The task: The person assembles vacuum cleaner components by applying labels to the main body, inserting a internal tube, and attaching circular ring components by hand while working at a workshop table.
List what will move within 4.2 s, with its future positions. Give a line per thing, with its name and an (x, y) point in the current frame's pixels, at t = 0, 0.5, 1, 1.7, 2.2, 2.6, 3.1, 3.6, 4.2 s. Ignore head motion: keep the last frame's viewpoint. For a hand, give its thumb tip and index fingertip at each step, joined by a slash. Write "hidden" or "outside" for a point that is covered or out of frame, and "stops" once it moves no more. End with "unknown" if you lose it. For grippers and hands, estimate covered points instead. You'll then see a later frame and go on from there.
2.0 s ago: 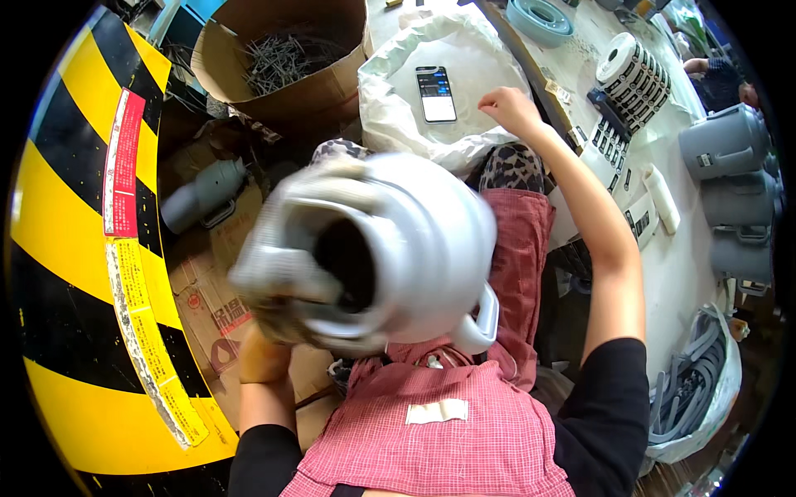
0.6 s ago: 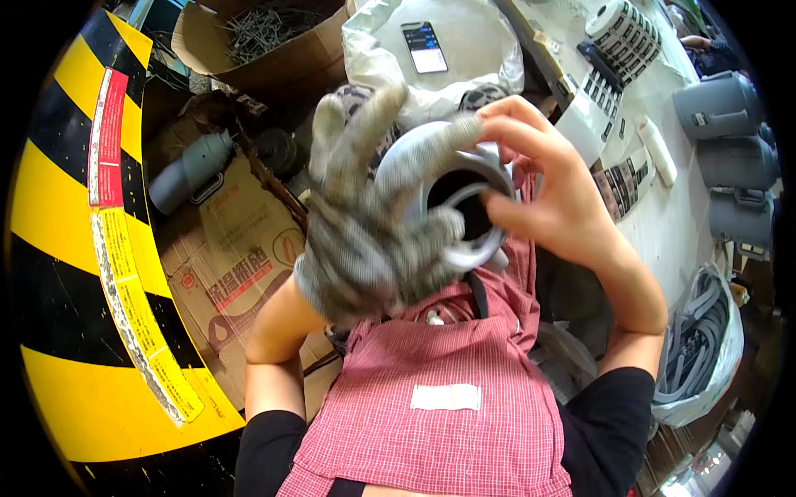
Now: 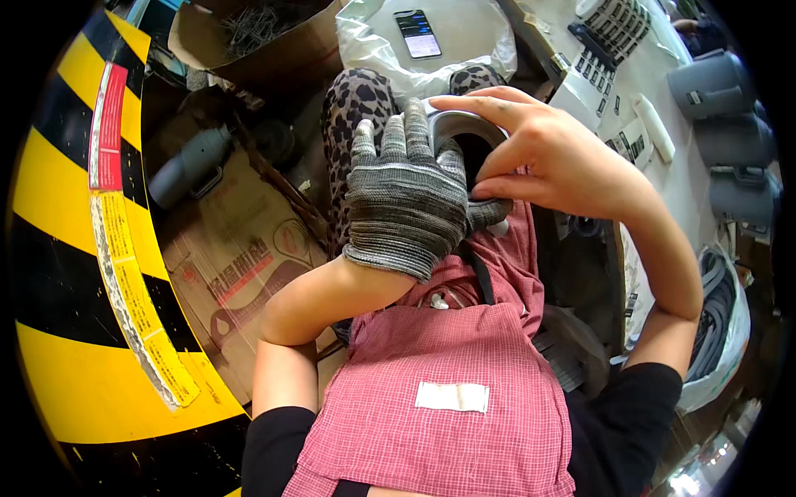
grey thermos shell: (458, 168) (463, 183) (396, 143) (440, 162) (429, 175) stops
white gasket ring: (470, 155) (451, 170) hidden hidden hidden hidden hidden hidden hidden
black and pink barcode label: hidden hidden hidden (565, 225) (467, 245) (459, 241) (458, 240) (482, 257) (457, 241)
left hand: (491, 204)/(444, 130) (487, 200)/(478, 160) (315, 23)/(334, 6) (405, 231)/(387, 159) (441, 264)/(432, 221) (435, 249)/(451, 235) (427, 254)/(443, 237) (440, 252)/(437, 217) (448, 261)/(453, 229)
right hand: (490, 187)/(492, 175) (470, 196)/(472, 188) (637, 143)/(641, 135) (579, 219)/(583, 207) (482, 232)/(495, 204) (475, 228)/(479, 194) (485, 252)/(479, 248) (490, 269)/(489, 267) (471, 255)/(470, 256)

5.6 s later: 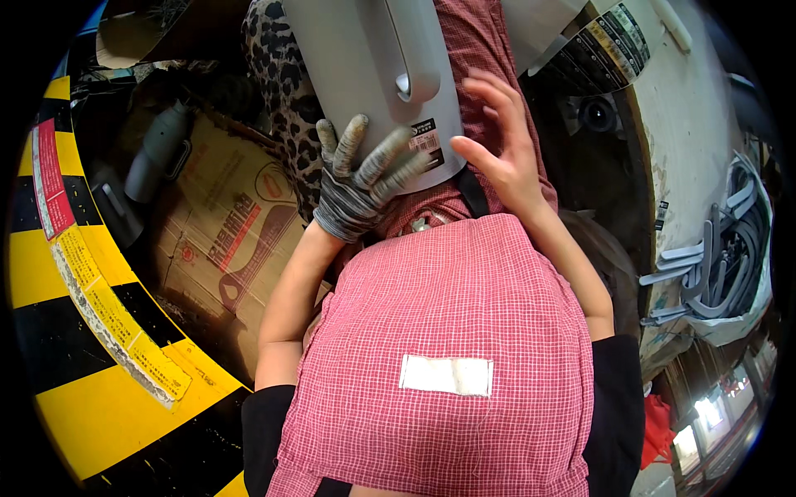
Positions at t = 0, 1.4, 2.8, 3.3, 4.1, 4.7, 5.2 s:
grey thermos shell: (373, 65) (370, 67) (363, 43) (370, 49) (399, 63) (319, 101) (280, 35)
narrow black brand label: hidden outside outside outside (372, 9) hidden hidden
left hand: (409, 181)/(430, 156) outside outside/(321, 2) (288, 7)/(292, 9) outside (135, 54)/outside unknown
right hand: (454, 132)/(464, 90) outside outside outside (373, 8)/outside (611, 260)/(614, 261) (603, 340)/(607, 339)

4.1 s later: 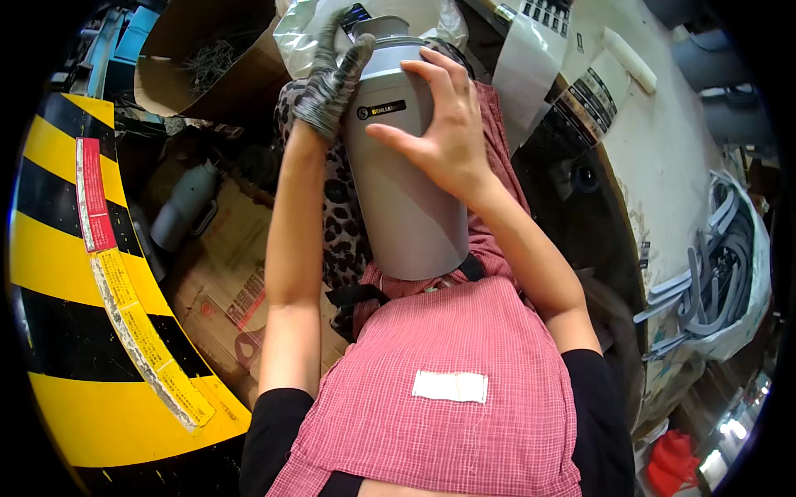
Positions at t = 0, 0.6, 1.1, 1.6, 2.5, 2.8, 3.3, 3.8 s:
grey thermos shell: (404, 155) (343, 185) (307, 124) (432, 107) (463, 157) (429, 193) (335, 210) (340, 166)
round grey base cap: hidden (608, 372) (597, 372) (606, 378) (651, 197) (601, 199) (456, 231) (446, 224)
left hand: (375, 66)/(345, 23) (207, 125)/(231, 78) (199, 97)/(186, 57) (326, 107)/(325, 74) (330, 154)/(325, 133) (303, 179)/(294, 160) (200, 181)/(173, 148) (172, 118)/(215, 63)
right hand: (383, 111)/(407, 65) (608, 302)/(611, 303) (614, 381)/(618, 380) (618, 381)/(622, 381) (594, 284)/(619, 245) (675, 305)/(699, 172) (696, 248)/(696, 236) (726, 294)/(728, 274)

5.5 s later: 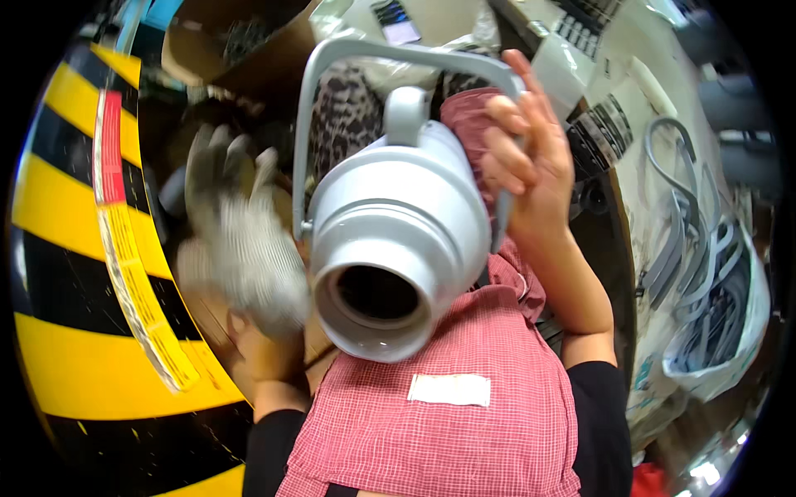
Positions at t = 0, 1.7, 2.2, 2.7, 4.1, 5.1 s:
grey thermos shell: (400, 236) (627, 75) hidden hidden hidden hidden
round grey base cap: hidden (566, 210) (688, 68) hidden hidden hidden
grey U-shaped carry handle: (404, 53) (533, 104) hidden hidden hidden hidden
grey thermos shell: hidden hidden hidden hidden (143, 223) (234, 127)
light blue thermos shell: hidden hidden hidden hidden (260, 295) (285, 253)
left hand: (298, 192)/(257, 122) (388, 159)/(382, 141) (379, 151)/(378, 140) (281, 210)/(271, 190) (251, 277)/(239, 286) (222, 223)/(217, 211)
right hand: (526, 85)/(500, 42) (725, 113)/(701, 101) unknown

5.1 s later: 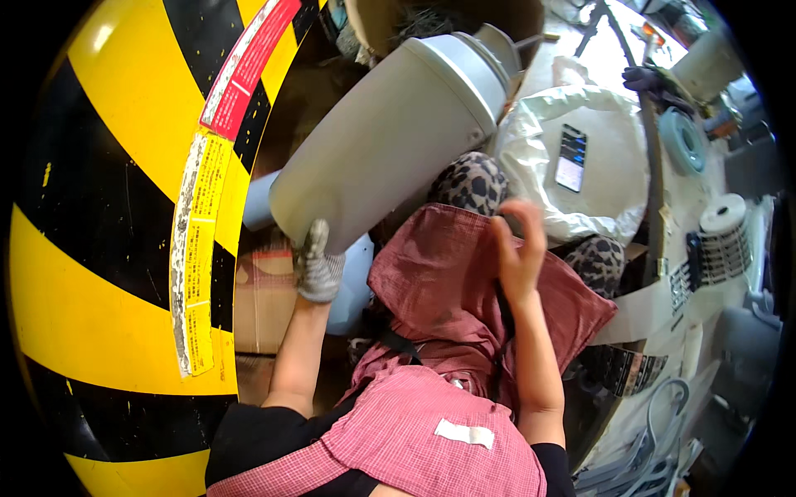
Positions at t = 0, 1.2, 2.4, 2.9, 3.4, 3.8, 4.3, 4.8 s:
grey thermos shell: (388, 137) (527, 105) (544, 323) (539, 348) (531, 349) (544, 352) (550, 341) (522, 338)
white gasket ring: hidden hidden (628, 259) (536, 321) (531, 331) (539, 337) (553, 309) (541, 350)
left hand: (318, 222)/(317, 201) (554, 83)/outside (511, 363)/(522, 313) (520, 349)/(533, 294) (544, 341)/(552, 267) (538, 366)/(539, 293) (536, 337)/(534, 300) (523, 377)/(557, 323)
right hand: (502, 219)/(516, 206) (691, 226)/(720, 165) (641, 265)/(641, 239) (568, 319)/(548, 277) (558, 323)/(545, 285) (555, 339)/(563, 305) (565, 321)/(572, 321) (536, 386)/(543, 372)

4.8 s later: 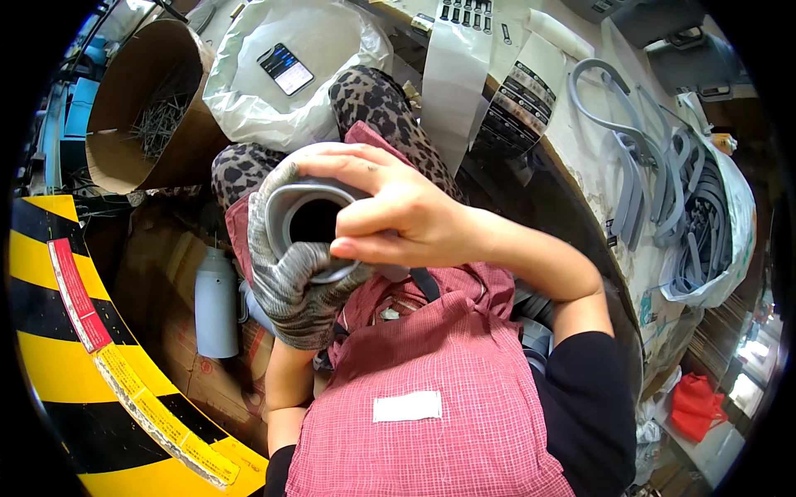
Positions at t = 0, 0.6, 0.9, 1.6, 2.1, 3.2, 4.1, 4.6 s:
grey thermos shell: (326, 227) (334, 199) (338, 192) (339, 192) (338, 191) (333, 195) (346, 197) (342, 185)
black and pink barcode label: hidden hidden hidden hidden (560, 96) (541, 126) (383, 250) (380, 255)
left hand: (365, 251)/(308, 189) (251, 89)/(268, 90) (280, 135)/(259, 108) (288, 209)/(269, 185) (289, 208)/(270, 185) (324, 270)/(294, 222) (380, 268)/(381, 246) (217, 163)/(236, 131)
right hand: (338, 254)/(343, 233) (545, 96)/(561, 69) (553, 96)/(557, 86) (562, 87)/(566, 77) (564, 89)/(567, 83) (554, 128)/(554, 120) (384, 236)/(379, 199) (502, 38)/(492, 25)

